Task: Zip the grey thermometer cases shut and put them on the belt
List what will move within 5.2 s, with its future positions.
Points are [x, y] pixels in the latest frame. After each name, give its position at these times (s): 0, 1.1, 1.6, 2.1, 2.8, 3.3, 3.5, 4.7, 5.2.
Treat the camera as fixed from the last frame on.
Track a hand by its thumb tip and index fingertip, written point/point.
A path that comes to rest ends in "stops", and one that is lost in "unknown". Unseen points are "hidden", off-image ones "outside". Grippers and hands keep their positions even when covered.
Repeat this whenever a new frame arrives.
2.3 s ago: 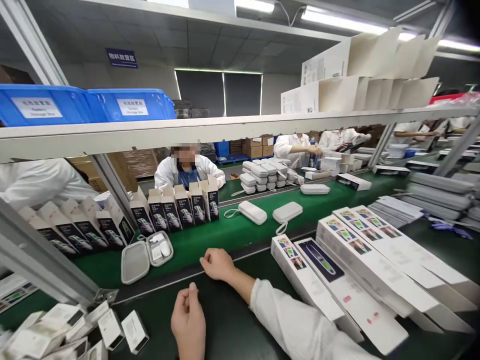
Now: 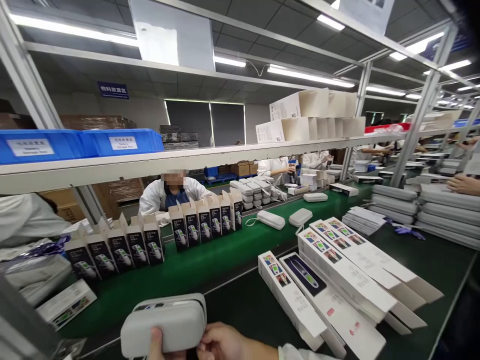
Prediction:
grey zip thermometer case: [163, 325] hidden outside [174, 270] [139, 308] stops
grey zip thermometer case: hidden hidden hidden [101, 280] [117, 273] [118, 240] [113, 269] [137, 314] [150, 323]
left hand: [154, 316]/[163, 309] [181, 336]/[168, 309] [166, 317]/[154, 313] [178, 314]/[172, 313] [160, 317]/[170, 332] [151, 319]/[169, 323] [134, 324]/[157, 308] [151, 326]/[137, 314] [150, 340]/[153, 306]
right hand: [201, 342]/[203, 347] [186, 289]/[192, 300] [170, 302]/[174, 293] [210, 260]/[217, 248] [135, 276]/[135, 263] [130, 250]/[132, 246] [149, 247]/[143, 245] [162, 324]/[160, 313] [163, 315]/[175, 310]

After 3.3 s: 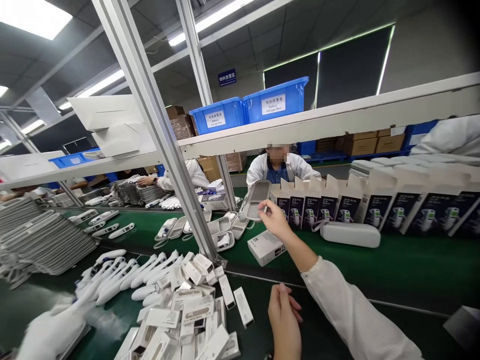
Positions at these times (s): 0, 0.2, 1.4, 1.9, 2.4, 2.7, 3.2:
grey zip thermometer case: [255, 202] [267, 230] [279, 277] [291, 292] [288, 288] [287, 289] [304, 292]
left hand: [280, 282]/[292, 294] [267, 277]/[280, 273] [294, 297]/[273, 273] [288, 304]/[289, 276] [283, 305]/[283, 276] [283, 307]/[284, 277] [312, 321]/[297, 286]
right hand: [259, 213]/[260, 210] [289, 220]/[280, 215] [301, 300]/[291, 284] [306, 294]/[316, 297] [308, 289]/[313, 292] [310, 293]/[318, 302] [333, 278]/[336, 284]

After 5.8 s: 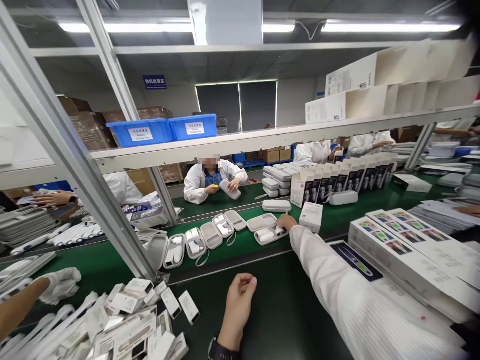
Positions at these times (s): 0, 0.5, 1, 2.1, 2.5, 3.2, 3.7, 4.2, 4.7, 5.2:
grey zip thermometer case: [266, 229] [272, 225] [271, 305] [226, 272] [232, 271] [279, 291] [218, 254] [200, 242] [210, 250] [210, 250]
grey zip thermometer case: [229, 223] [229, 223] [229, 223] [229, 223] [229, 223] [229, 223] [229, 223] [242, 233] [259, 245] [235, 260]
left hand: [254, 275]/[253, 276] [247, 271]/[250, 274] [239, 280]/[246, 273] [217, 272]/[219, 263] [217, 275]/[226, 266] [264, 311]/[254, 279] [221, 244]/[209, 249] [206, 236]/[184, 237] [270, 285]/[264, 261] [244, 271]/[231, 255]
right hand: [275, 218]/[279, 218] [267, 202]/[269, 199] [241, 248]/[236, 240] [241, 290]/[238, 297] [243, 296]/[243, 302] [272, 266]/[282, 274] [264, 232]/[265, 238] unknown

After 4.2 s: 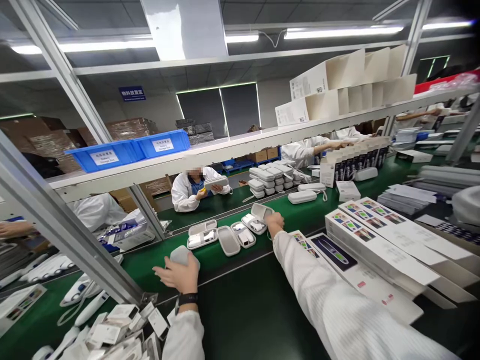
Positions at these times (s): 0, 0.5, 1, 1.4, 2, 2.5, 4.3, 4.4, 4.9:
grey zip thermometer case: [182, 260] [304, 209] stops
grey zip thermometer case: [232, 244] [235, 256] [212, 280] [226, 289] [237, 322] [216, 312] [313, 200] stops
grey zip thermometer case: [235, 237] [235, 237] [235, 237] [235, 237] [235, 237] [235, 237] hidden [282, 202] [205, 250]
left hand: [192, 251]/[170, 256] [253, 293]/[248, 269] [226, 284]/[213, 268] [226, 292]/[227, 266] [229, 325]/[223, 290] [207, 298]/[204, 282] [263, 230]/[261, 231] [256, 230]/[255, 232] [207, 237]/[211, 231]

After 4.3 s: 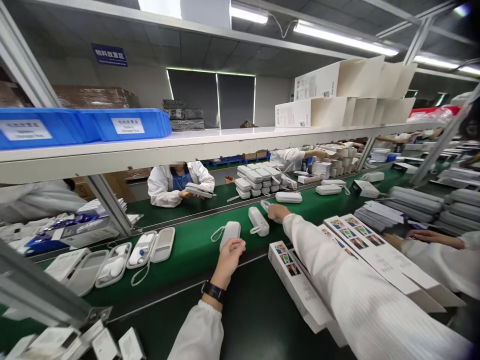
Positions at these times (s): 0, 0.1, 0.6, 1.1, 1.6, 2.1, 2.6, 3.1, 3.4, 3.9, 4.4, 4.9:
grey zip thermometer case: hidden [269, 212] [173, 280] [115, 305] [136, 330] outside [229, 343] [233, 294] [236, 244] stops
grey zip thermometer case: [103, 267] [103, 267] [103, 267] [103, 267] [103, 267] [103, 267] [103, 267] [103, 267] [103, 267] [193, 242] [160, 270] [124, 273]
left hand: [245, 241]/[242, 241] [238, 242]/[236, 242] [178, 249]/[184, 241] [115, 275]/[138, 250] [155, 298]/[137, 287] [110, 326]/[96, 305] [201, 323]/[189, 295] [208, 267]/[201, 255] [201, 266]/[196, 266] [188, 266]/[191, 265] [160, 269]/[173, 255] [118, 292]/[113, 266]

